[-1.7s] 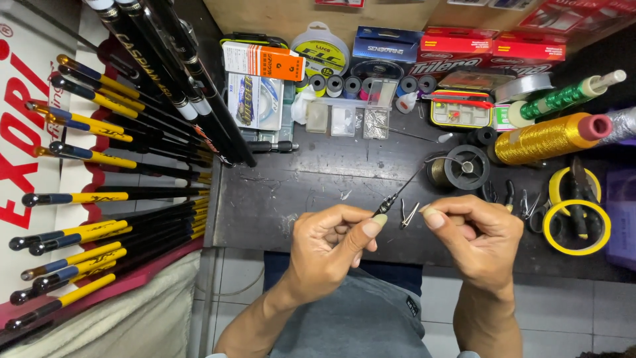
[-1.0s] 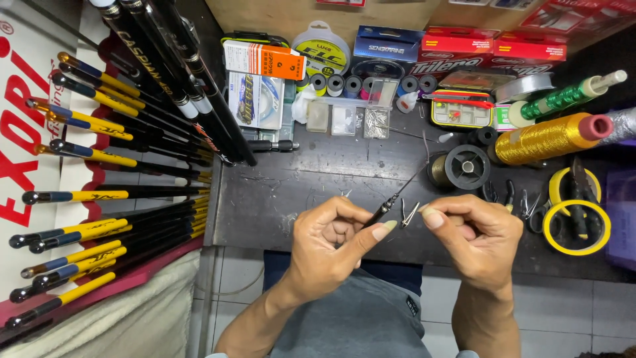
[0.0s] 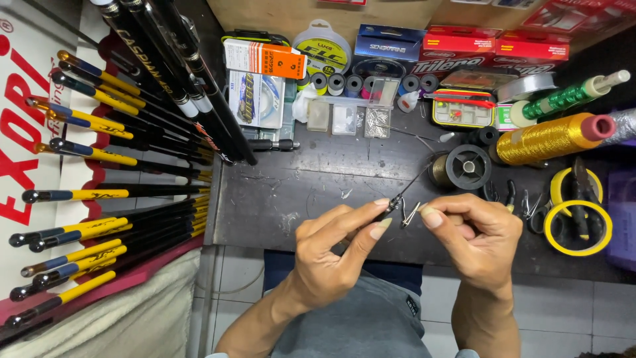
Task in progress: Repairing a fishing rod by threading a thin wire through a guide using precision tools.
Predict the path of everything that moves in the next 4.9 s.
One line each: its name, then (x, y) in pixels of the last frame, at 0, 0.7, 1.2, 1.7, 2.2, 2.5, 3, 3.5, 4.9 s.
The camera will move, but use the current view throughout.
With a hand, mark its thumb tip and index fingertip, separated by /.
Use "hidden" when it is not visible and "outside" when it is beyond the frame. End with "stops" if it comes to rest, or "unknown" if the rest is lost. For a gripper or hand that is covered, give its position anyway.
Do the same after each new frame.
black fishing rod tip section with thin cord end: (392, 205) (388, 207) (391, 208) (397, 208) (399, 215) (401, 219) (399, 209) (387, 195) (364, 121)
left hand: (380, 225)/(382, 203) (389, 236)/(382, 201) (384, 230)/(377, 206) (386, 227)/(388, 213) (384, 234)/(388, 211) (385, 238)/(391, 216) (380, 225)/(386, 212) (372, 217)/(384, 189) (362, 137)/(355, 137)
right hand: (427, 211)/(426, 212) (425, 213)/(424, 214) (423, 214)/(423, 217) (422, 215)/(422, 218) (421, 216)/(420, 217) (423, 210)/(418, 217) (405, 236)/(406, 227) (415, 204)/(412, 201) (397, 126)/(396, 129)

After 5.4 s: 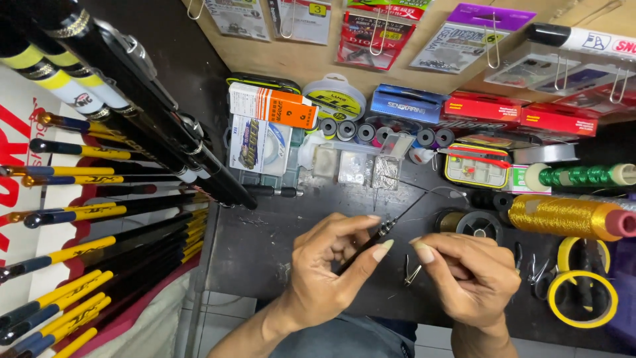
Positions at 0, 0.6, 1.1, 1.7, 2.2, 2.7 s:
black fishing rod tip section with thin cord end: (385, 229) (404, 253) (422, 297) (431, 328) (435, 335) (429, 331)
left hand: (383, 252)/(378, 222) (396, 270)/(394, 258) (409, 317)/(410, 302) (419, 353)/(423, 314) outside/(434, 326) (447, 353)/(445, 337)
right hand: (421, 244)/(419, 245) (446, 287)/(443, 287) (459, 313)/(454, 309) (471, 329)/(469, 327) (472, 333)/(468, 331) (458, 347)/(457, 343)

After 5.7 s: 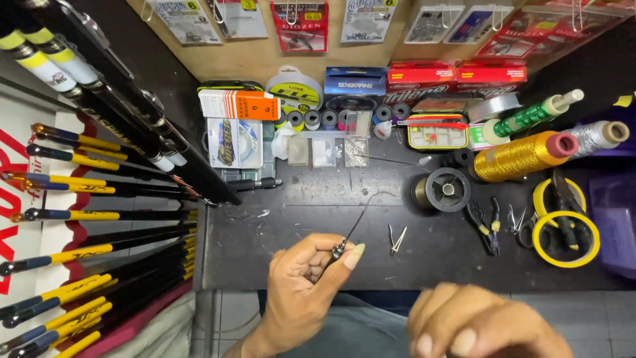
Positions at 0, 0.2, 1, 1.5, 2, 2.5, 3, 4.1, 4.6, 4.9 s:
black fishing rod tip section with thin cord end: (339, 250) (346, 248) (350, 218) (354, 213) (353, 213) (355, 212) (355, 214) (359, 223) (361, 224) (364, 226)
left hand: (357, 254)/(354, 257) (365, 254)/(360, 257) (366, 223)/(364, 225) (369, 219)/(370, 220) (370, 218)/(364, 221) (370, 219)/(369, 221) (371, 220)/(370, 222) (376, 231)/(372, 227) (368, 239)/(347, 242) (370, 247)/(353, 248)
right hand: outside/(455, 334) (445, 290)/(420, 253) (401, 218)/(398, 198) (389, 225)/(378, 212) (397, 222)/(394, 232) (396, 220)/(390, 202) (387, 226)/(382, 225) (397, 234)/(394, 236) (402, 234)/(401, 236) (402, 236)/(400, 238)

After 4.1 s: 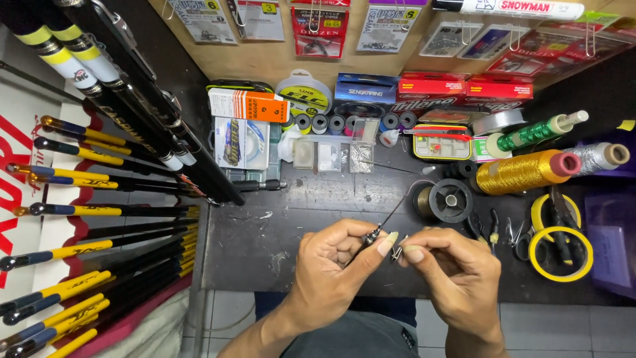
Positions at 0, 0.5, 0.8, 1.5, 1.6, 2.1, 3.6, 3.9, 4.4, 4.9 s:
black fishing rod tip section with thin cord end: (372, 237) (374, 238) (377, 240) (385, 249) (386, 250) (389, 252) (390, 249) (390, 248) (388, 251) (388, 258)
left hand: (389, 246)/(384, 242) (380, 253)/(359, 255) (383, 261)/(365, 261) (381, 268)/(376, 251) (381, 268)/(377, 252) (381, 271)/(380, 251) (380, 263)/(380, 256) (378, 262)/(379, 255) (379, 269)/(379, 257) (378, 279)/(383, 255)
right hand: (408, 249)/(404, 250) (413, 249)/(411, 251) (413, 251)/(410, 253) (413, 257)/(411, 261) (413, 258)/(411, 261) (414, 257)/(411, 260) (420, 279)/(414, 276) (416, 282)/(410, 280) (414, 276)/(409, 277) (414, 271)/(409, 276)

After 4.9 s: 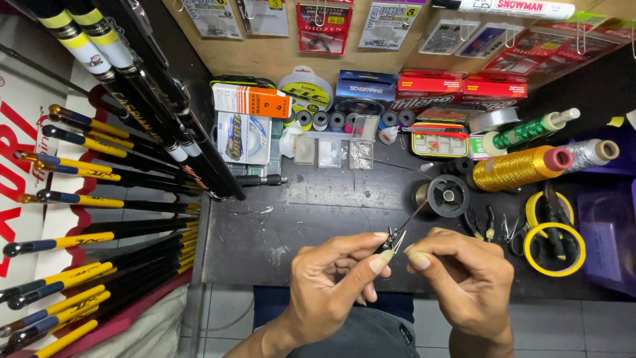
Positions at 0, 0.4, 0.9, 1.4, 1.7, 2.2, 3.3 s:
black fishing rod tip section with thin cord end: (390, 242) (390, 243) (386, 242) (384, 240) (382, 236) (370, 223) (329, 192)
left hand: (380, 262)/(384, 239) (379, 263)/(388, 239) (396, 261)/(392, 235) (398, 252)/(397, 250) (396, 246)/(396, 244) (384, 230)/(382, 232) (344, 197)/(339, 199)
right hand: (414, 254)/(410, 260) (414, 252)/(410, 258) (410, 249)/(406, 253) (407, 248)/(402, 250) (408, 246)/(405, 252) (428, 235)/(421, 228) (373, 200)/(374, 197)

